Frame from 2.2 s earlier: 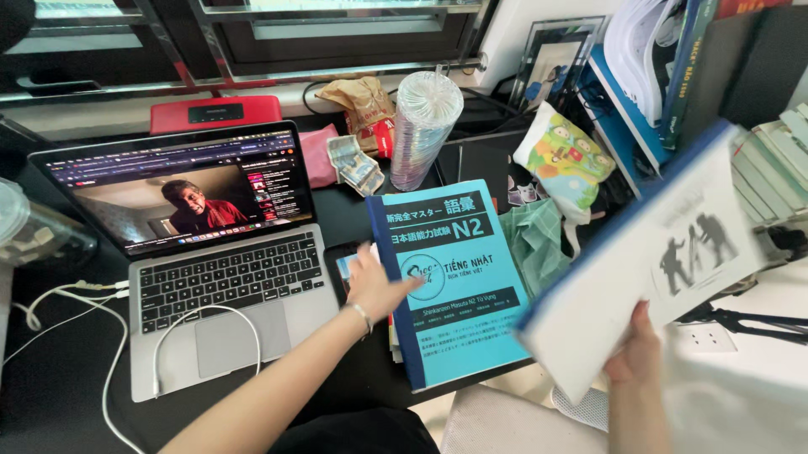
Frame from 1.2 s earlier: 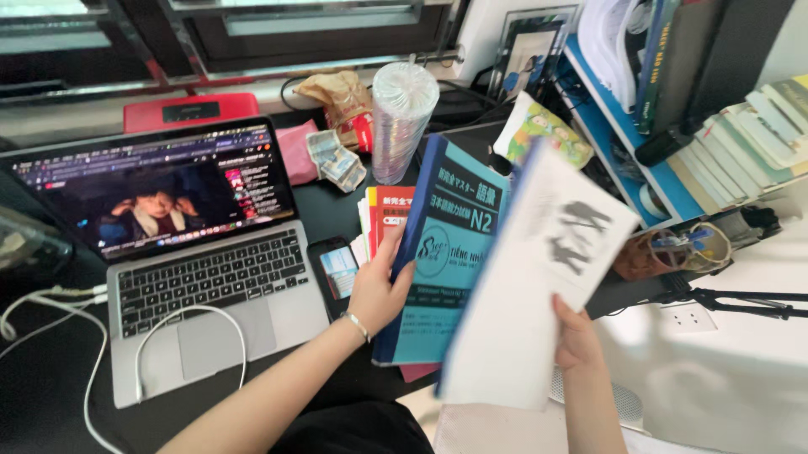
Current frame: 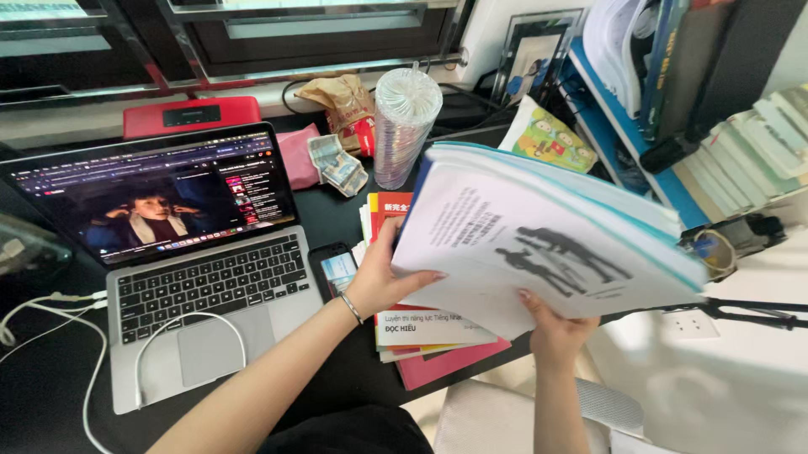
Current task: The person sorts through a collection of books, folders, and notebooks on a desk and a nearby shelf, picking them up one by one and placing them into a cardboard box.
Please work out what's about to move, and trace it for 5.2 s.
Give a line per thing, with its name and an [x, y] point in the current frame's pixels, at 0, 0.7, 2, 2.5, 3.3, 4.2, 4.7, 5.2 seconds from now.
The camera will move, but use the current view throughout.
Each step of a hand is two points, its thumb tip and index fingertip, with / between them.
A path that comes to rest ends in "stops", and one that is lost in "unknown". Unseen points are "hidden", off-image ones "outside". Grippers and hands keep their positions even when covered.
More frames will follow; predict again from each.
white book with silhouette figures: [537, 252] [430, 297] outside outside hidden hidden hidden hidden
teal N2 textbook: [568, 195] [487, 144] hidden hidden hidden hidden hidden hidden
red N3 reading textbook: [417, 296] [417, 296] [417, 296] [417, 296] [417, 296] [457, 274] [510, 252] [559, 262]
yellow 600 kanji book: [374, 214] [374, 214] [374, 214] [374, 214] [374, 214] [374, 214] [445, 261] [576, 190]
left hand: [436, 280]/[418, 230] [291, 382]/[270, 310] outside outside [189, 438]/[217, 372] [419, 315]/[410, 302] [457, 279]/[446, 274] [513, 333]/[503, 282]
right hand: [528, 294]/[551, 276] [474, 305]/[480, 277] outside outside [345, 356]/[363, 338] [490, 272]/[504, 275] [546, 260]/[551, 260] [561, 265]/[550, 243]

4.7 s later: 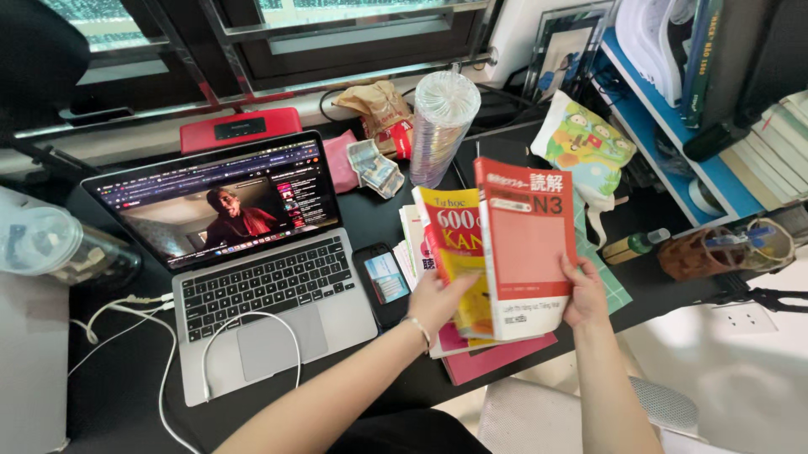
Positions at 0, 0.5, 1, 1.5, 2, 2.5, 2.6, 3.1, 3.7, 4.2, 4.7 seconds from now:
red N3 reading textbook: [528, 250] [578, 258] [674, 348] [568, 281] [578, 307] [40, 400] outside outside outside outside outside
yellow 600 kanji book: [462, 259] [592, 185] [660, 321] [518, 275] [533, 304] [43, 206] outside hidden hidden hidden hidden
white and pink N3 listening book: [429, 277] [429, 277] [485, 268] [491, 256] [535, 262] [83, 257] outside hidden hidden hidden hidden
left hand: [474, 276]/[463, 272] [531, 328]/[520, 279] [460, 328]/[435, 295] [459, 323]/[454, 297] [464, 363]/[485, 326] outside outside outside outside outside outside
right hand: [564, 257]/[570, 258] [579, 262]/[568, 240] [660, 299]/[638, 301] [599, 280]/[569, 272] [614, 286]/[573, 263] [287, 310]/[311, 278] [174, 319]/[221, 279] outside outside outside outside

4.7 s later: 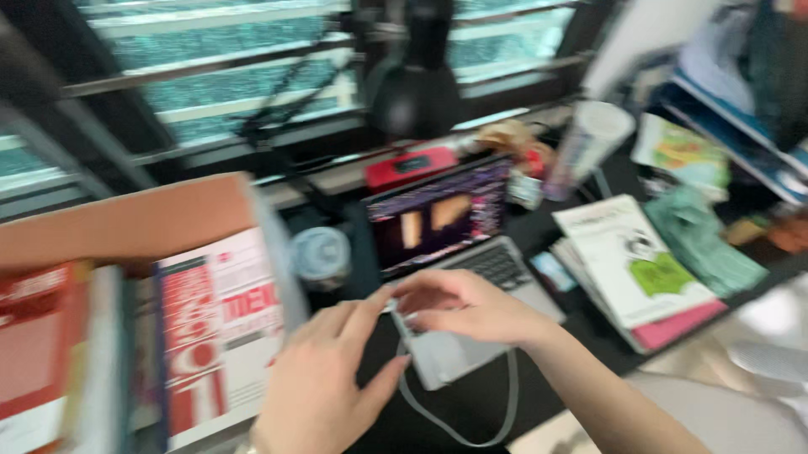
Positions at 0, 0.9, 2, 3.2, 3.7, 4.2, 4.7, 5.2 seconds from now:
white and green panda N3 book: [634, 259] [661, 229] [653, 258] hidden outside outside outside outside
pink and white Topic 25 books: [669, 325] [669, 325] [674, 212] [572, 276] [13, 300] outside outside outside
left hand: [399, 362]/[386, 282] [645, 274]/[639, 263] [628, 245]/[625, 262] [441, 295]/[458, 268] outside outside outside outside
right hand: [417, 323]/[397, 295] [645, 238]/[664, 234] [664, 233]/[659, 231] [544, 232]/[543, 222] [173, 289]/[178, 286] outside outside [51, 359]/[58, 340]

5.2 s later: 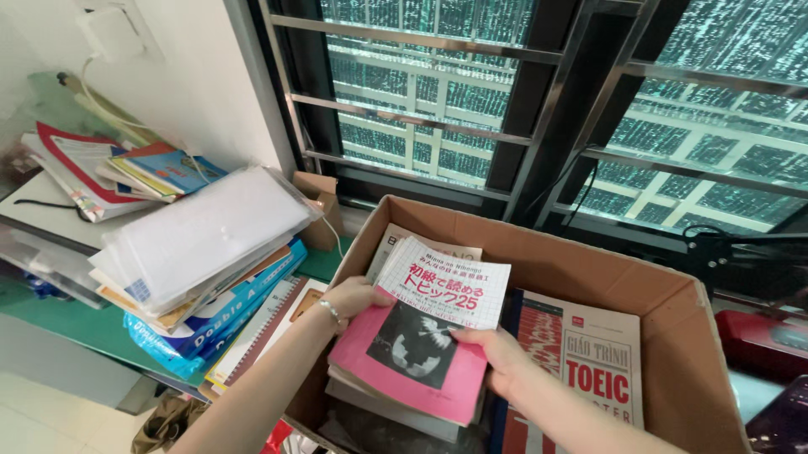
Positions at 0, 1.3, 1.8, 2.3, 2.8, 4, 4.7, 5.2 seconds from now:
pink and white Topic 25 books: [423, 328] [413, 298] [417, 290] stops
red and white TOEIC book: [574, 372] [574, 372] [574, 372] [575, 404] [584, 392] [574, 385] [557, 372] [557, 372]
left hand: [388, 299]/[387, 292] [376, 370]/[419, 287] [513, 388]/[488, 350] [520, 391]/[499, 375] [519, 384]/[508, 339] [523, 382]/[505, 341] [299, 344]/[303, 327] [234, 302]/[227, 259]
right hand: [454, 333]/[448, 316] [422, 288]/[478, 268] [565, 391]/[576, 360] outside outside outside/[592, 430] outside/[417, 416] [249, 428]/[255, 392]

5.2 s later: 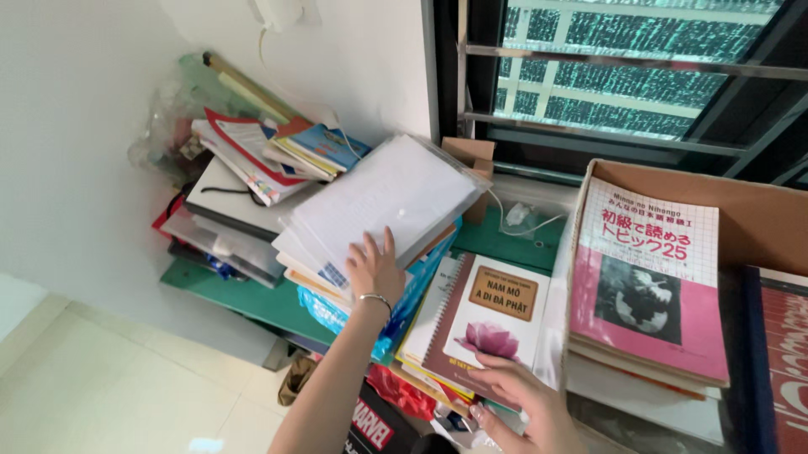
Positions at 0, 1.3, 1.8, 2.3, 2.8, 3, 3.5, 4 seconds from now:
clear folder of white papers: [379, 208] [479, 222] [360, 245] stops
blue and white Task 25 book: hidden [357, 224] [339, 218] [368, 229] [447, 226] [447, 235] [385, 257] [420, 268]
white Minna no Nihongo textbook: hidden [386, 245] [386, 245] [386, 245] [363, 238] [362, 236] [332, 261] hidden
left hand: [398, 274]/[386, 230] [486, 289]/[485, 283] [326, 226]/[311, 214] [336, 251]/[321, 249] [327, 250]/[306, 246] [336, 259]/[313, 256] [349, 300]/[327, 272] [353, 332]/[349, 266]
right hand: [480, 411]/[475, 375] [474, 302]/[480, 277] [448, 285]/[449, 267] [401, 264]/[403, 269] [470, 273]/[482, 261] [471, 278]/[478, 270] [420, 300]/[442, 276] [463, 293]/[471, 286]

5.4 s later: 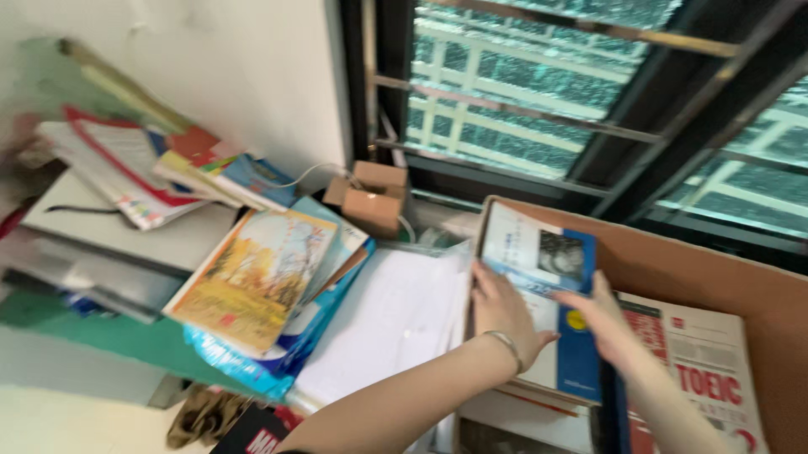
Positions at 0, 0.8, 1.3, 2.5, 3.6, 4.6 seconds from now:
yellow autumn cover notebook: [252, 277] [289, 267] [350, 276] hidden [379, 310] [379, 310]
white Kanji Look and Learn book: hidden hidden [205, 267] [331, 296] [537, 306] [531, 297]
left hand: [554, 337]/[501, 274] [265, 290]/[212, 268] [216, 293]/[181, 274] [268, 336]/[270, 328] [544, 288]/[498, 246] [377, 271]/[353, 242]
right hand: [557, 295]/[574, 274] [331, 300]/[349, 282] [371, 285]/[383, 282] [417, 307]/[418, 286] [563, 304]/[566, 303] [460, 339]/[474, 287]

